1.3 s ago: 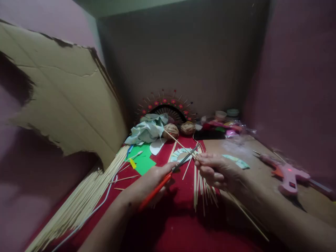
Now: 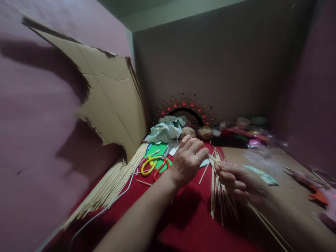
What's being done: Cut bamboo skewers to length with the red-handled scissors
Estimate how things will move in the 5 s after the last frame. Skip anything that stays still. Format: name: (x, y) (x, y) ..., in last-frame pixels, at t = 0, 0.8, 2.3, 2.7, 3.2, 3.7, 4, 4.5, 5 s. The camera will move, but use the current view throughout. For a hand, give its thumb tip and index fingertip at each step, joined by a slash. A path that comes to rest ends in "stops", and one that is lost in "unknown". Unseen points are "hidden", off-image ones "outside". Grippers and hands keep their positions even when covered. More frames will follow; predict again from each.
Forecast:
bamboo skewer: (220, 170) (226, 176) (230, 166) (233, 162) (229, 157) (225, 156) (222, 163) (220, 163) (221, 159)
bamboo skewer: (180, 177) (180, 177) (180, 177) (180, 177) (178, 171) (222, 135) (239, 133) (239, 128) (227, 124)
left hand: (208, 156)/(207, 153) (205, 156)/(205, 154) (162, 223)/(165, 234) (178, 171)/(178, 175) (177, 169)/(178, 170) (202, 160)/(201, 166) (216, 168)/(214, 171) (217, 179)/(216, 181) (217, 182)/(217, 189)
right hand: (218, 166)/(222, 171) (218, 169)/(218, 173) (224, 151)/(229, 155) (233, 145)/(232, 149) (228, 155)/(226, 152) (222, 157)/(220, 157) (222, 159)/(219, 157) (220, 164)/(216, 161) (217, 165)/(215, 161)

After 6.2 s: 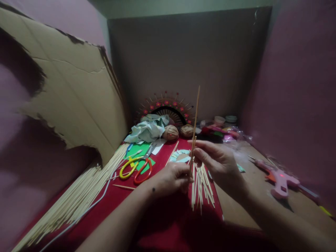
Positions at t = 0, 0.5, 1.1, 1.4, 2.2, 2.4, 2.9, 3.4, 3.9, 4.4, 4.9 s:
red and yellow handled scissors: (140, 162) (140, 162) (140, 162) (140, 162) (140, 158) (145, 160) (178, 170) (182, 178) (183, 179) (175, 170) (174, 166)
bamboo skewer: (192, 155) (191, 156) (192, 157) (192, 157) (219, 196) (227, 197) (237, 204) (239, 208) (240, 207) (228, 201) hidden
bamboo skewer: (195, 130) (194, 127) (195, 128) (196, 130) (211, 178) (218, 175) (221, 176) (218, 182) (216, 179) (212, 172) (210, 165)
left hand: (195, 180)/(192, 185) (193, 181)/(192, 185) (194, 183)/(190, 185) (195, 184)/(193, 185) (141, 162)/(137, 153) (151, 162)/(152, 151) (173, 176)/(183, 160) (179, 184)/(191, 164) (181, 184)/(192, 176) (169, 180)/(178, 177) (175, 174)/(176, 174)
right hand: (194, 151)/(187, 145) (189, 148)/(186, 153) (189, 149)/(187, 156) (191, 146)/(189, 154) (200, 165)/(199, 169) (206, 162)/(203, 167) (213, 171)/(208, 177) (215, 180)/(212, 191) (210, 177)/(208, 185) (203, 160)/(199, 166) (198, 155)/(201, 160)

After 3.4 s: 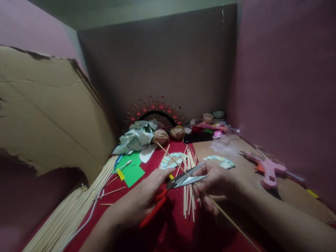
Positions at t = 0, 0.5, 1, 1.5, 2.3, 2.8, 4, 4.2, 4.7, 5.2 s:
red and yellow handled scissors: (167, 188) (168, 189) (162, 179) (161, 174) (157, 176) (161, 178) (164, 185) (163, 185) (137, 171) (120, 179)
bamboo skewer: (223, 213) (226, 211) (216, 205) hidden hidden hidden hidden hidden hidden hidden
bamboo skewer: (200, 188) (199, 184) (197, 176) (195, 169) (189, 168) (192, 170) (193, 176) (192, 173) (197, 170) (188, 181)
left hand: (167, 194)/(177, 170) (169, 194)/(180, 182) (159, 190)/(168, 185) (165, 182)/(166, 182) (157, 185)/(163, 181) (168, 181)/(176, 164) (169, 193)/(180, 176) (168, 192)/(179, 180) (140, 173)/(140, 166) (168, 169)/(171, 161)
right hand: (198, 186)/(197, 198) (195, 182)/(194, 192) (188, 164)/(187, 170) (183, 159)/(188, 164) (179, 162)/(178, 163) (182, 165)/(182, 174) (188, 175)/(188, 180) (187, 173)/(187, 177) (187, 163)/(186, 168) (180, 176)/(177, 182)

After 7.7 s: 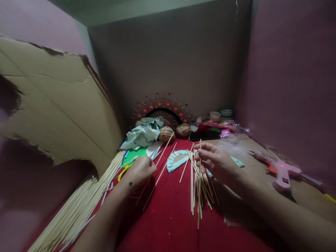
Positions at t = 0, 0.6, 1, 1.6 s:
bamboo skewer: (200, 182) (192, 153) (184, 153) (186, 155)
bamboo skewer: (155, 167) (185, 126) (185, 118) (191, 117)
left hand: (153, 167)/(152, 174) (188, 174)/(194, 175) (190, 169)/(185, 178) (190, 177)/(188, 184)
right hand: (197, 150)/(196, 149) (189, 151)/(187, 143) (181, 152)/(177, 145) (183, 158)/(178, 154)

